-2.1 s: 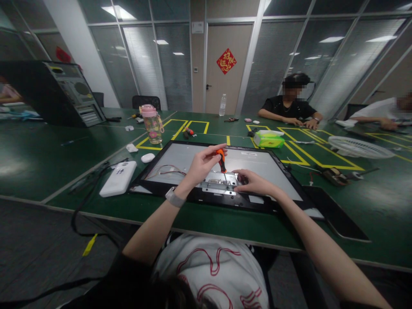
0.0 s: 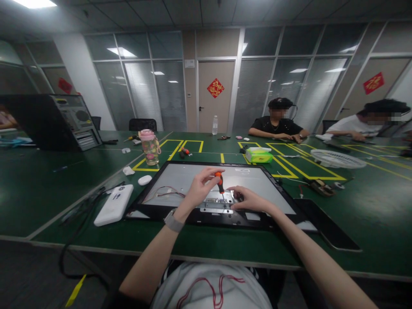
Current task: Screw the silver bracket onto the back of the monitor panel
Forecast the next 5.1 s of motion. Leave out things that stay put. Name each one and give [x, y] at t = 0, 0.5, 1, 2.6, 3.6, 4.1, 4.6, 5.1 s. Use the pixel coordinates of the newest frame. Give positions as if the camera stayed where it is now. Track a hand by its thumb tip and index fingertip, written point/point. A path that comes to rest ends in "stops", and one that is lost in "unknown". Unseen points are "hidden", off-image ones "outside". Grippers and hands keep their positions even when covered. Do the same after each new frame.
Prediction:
black smartphone: [325, 224] [325, 224] [325, 224] [327, 210] [314, 230] [349, 209] [343, 220] [337, 232]
left hand: [220, 178]/[224, 173] [218, 175]/[222, 169] [219, 176]/[222, 168] [216, 173]/[218, 168] [211, 171]/[214, 165] [212, 171]/[215, 166] [215, 173]/[219, 167] [218, 175]/[222, 167]
right hand: [231, 208]/[226, 191] [231, 208]/[226, 190] [232, 208]/[226, 190] [310, 221]/[339, 204] [289, 245]/[337, 221] [320, 227]/[374, 209] unknown

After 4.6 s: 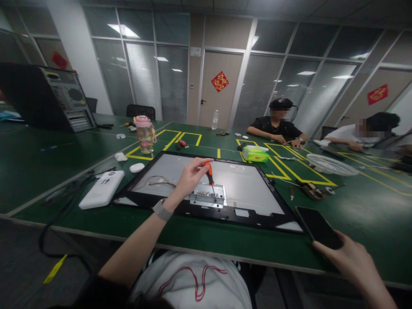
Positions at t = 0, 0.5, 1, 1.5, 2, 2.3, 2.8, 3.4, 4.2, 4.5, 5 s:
black smartphone: [332, 225] [324, 236] stops

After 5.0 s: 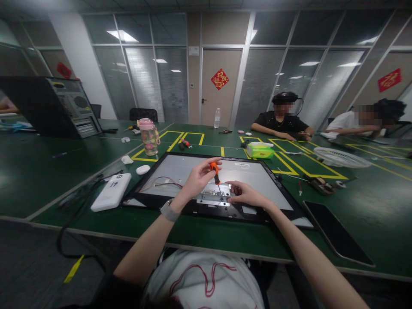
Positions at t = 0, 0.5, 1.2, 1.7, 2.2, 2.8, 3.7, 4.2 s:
orange and black screwdriver: [216, 177] [202, 170] [204, 174] [203, 176] [202, 175] [201, 174] [202, 174] [204, 175]
left hand: [216, 171]/[221, 159] [207, 162]/[203, 153] [209, 165]/[207, 157] [206, 161]/[211, 161] [208, 162]/[209, 156] [202, 159]/[206, 155] [203, 159]/[209, 155] [207, 161]/[211, 158]

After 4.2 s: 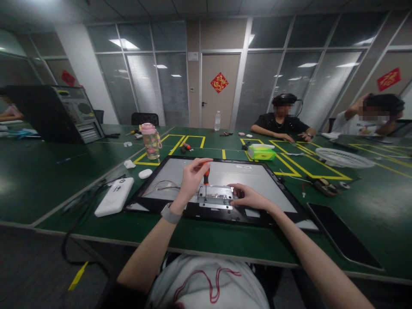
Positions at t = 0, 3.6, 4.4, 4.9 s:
right hand: [230, 204]/[226, 187] [242, 161]/[235, 156] [230, 202]/[227, 187] [231, 202]/[227, 188]

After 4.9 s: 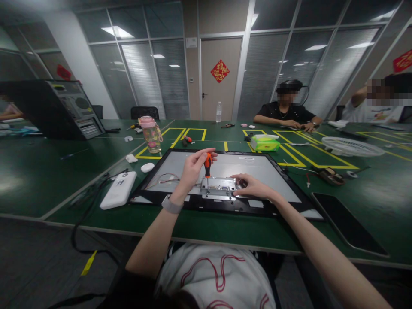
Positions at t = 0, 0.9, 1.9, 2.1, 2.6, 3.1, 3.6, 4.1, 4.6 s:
left hand: [208, 153]/[214, 150] [212, 157]/[216, 154] [212, 159]/[212, 150] [208, 157]/[214, 149] [208, 156]/[214, 152] [212, 158]/[208, 157] [206, 154]/[213, 151] stops

